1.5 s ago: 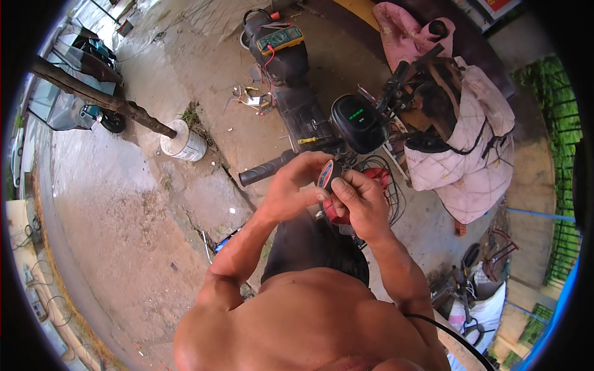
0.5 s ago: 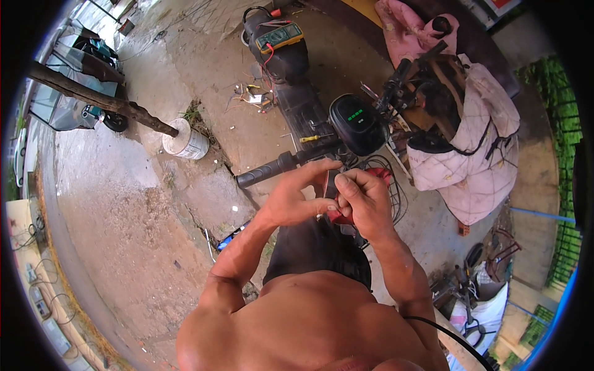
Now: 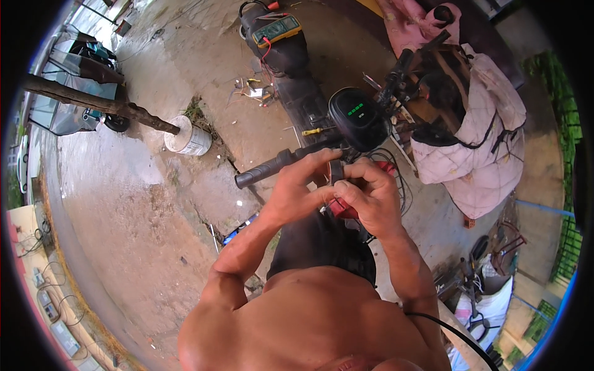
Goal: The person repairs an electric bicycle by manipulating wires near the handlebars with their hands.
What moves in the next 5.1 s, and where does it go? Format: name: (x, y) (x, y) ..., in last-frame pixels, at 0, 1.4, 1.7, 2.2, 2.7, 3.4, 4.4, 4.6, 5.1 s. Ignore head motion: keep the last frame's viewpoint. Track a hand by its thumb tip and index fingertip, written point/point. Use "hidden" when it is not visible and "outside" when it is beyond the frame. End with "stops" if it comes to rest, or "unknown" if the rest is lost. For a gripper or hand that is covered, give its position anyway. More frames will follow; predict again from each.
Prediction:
black electrical tape roll: (336, 173) (353, 181) (354, 182) (365, 183) (359, 211) (357, 211) (359, 190) stops
left hand: (341, 194)/(333, 155) (337, 184)/(341, 177) (342, 183)/(347, 179) (351, 189)/(355, 181) (349, 208)/(348, 204) (348, 207)/(347, 208) (341, 188)/(341, 180) stops
right hand: (339, 185)/(340, 177) (355, 191)/(360, 184) (355, 193)/(358, 186) (368, 193)/(368, 186) (366, 222)/(369, 217) (364, 214)/(371, 218) (356, 181)/(354, 182) (354, 178)/(353, 180) (353, 175)/(350, 174)

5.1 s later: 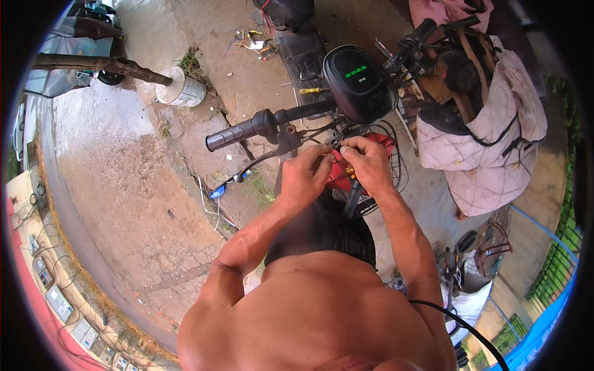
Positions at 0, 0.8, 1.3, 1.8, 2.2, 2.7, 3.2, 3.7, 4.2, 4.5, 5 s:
left hand: (328, 156)/(327, 150) (330, 150)/(332, 149) (333, 152)/(332, 149) (333, 182)/(336, 151) (333, 156)/(334, 149) (336, 159)/(332, 152) (338, 148)/(336, 146) (340, 149)/(338, 147) (331, 153)/(329, 153) stops
right hand: (344, 148)/(341, 146) (344, 151)/(339, 148) (345, 153)/(342, 149) (343, 150)/(342, 149) (345, 150)/(343, 151) (344, 154)/(340, 150) (350, 157)/(347, 153) (349, 160)/(345, 154) (340, 164)/(337, 158) stops

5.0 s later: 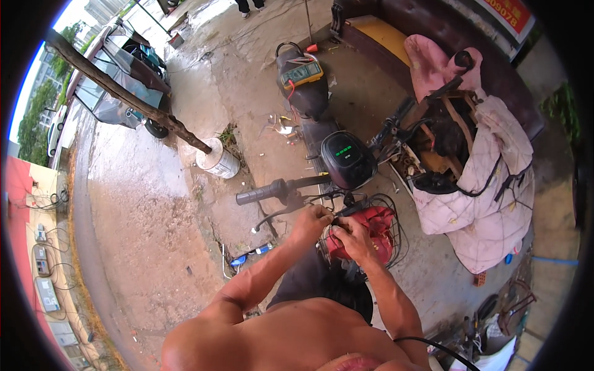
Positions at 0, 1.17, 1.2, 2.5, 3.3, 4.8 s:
right hand: (335, 228)/(336, 223) (339, 226)/(341, 221) (340, 226)/(342, 220) (336, 228)/(346, 218) (333, 226)/(345, 214) (333, 229)/(340, 221)

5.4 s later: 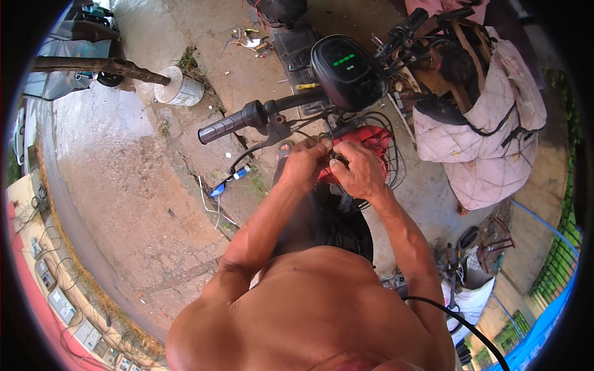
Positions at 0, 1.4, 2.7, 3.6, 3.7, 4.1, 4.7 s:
black electrical tape roll: (339, 162) (357, 179) (344, 141) (347, 149) stops
left hand: (326, 141)/(331, 143) (321, 137)/(328, 143) (318, 138)/(321, 135) (318, 142)/(322, 138) stops
right hand: (333, 160)/(337, 151) (352, 162)/(348, 167) (334, 137)/(336, 128) (338, 127)/(336, 126) stops

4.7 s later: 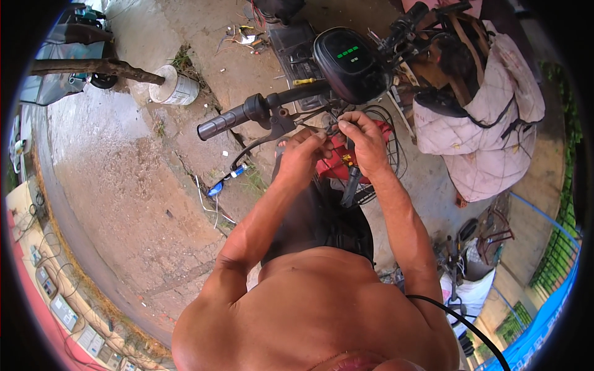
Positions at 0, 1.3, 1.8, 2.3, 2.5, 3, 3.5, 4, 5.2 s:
black electrical tape roll: (350, 143) (353, 137) (353, 143) (356, 147) (355, 148) (356, 150) (356, 151) (348, 158) (347, 154)
right hand: (342, 123)/(339, 122) (334, 131)/(339, 129) (348, 122)/(343, 128) (349, 126)/(345, 130) (348, 128)/(344, 130) (349, 129)/(346, 129) (348, 128)/(344, 131) (337, 139)/(334, 143) (338, 135)/(334, 138)

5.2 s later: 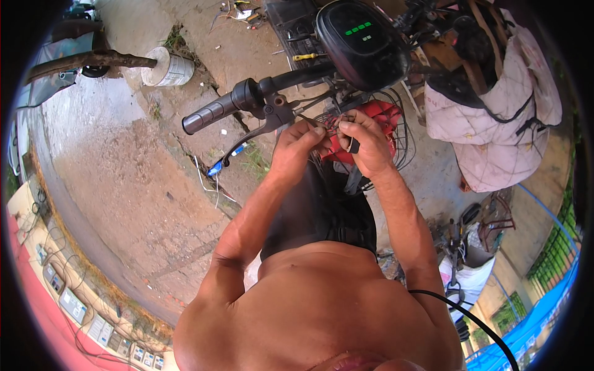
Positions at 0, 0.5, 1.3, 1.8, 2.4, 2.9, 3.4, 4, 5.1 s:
left hand: (318, 129)/(324, 132) (319, 129)/(326, 131) (320, 125)/(327, 134) (332, 136)/(327, 127) (326, 115)/(323, 110) (323, 123)/(324, 114) stops

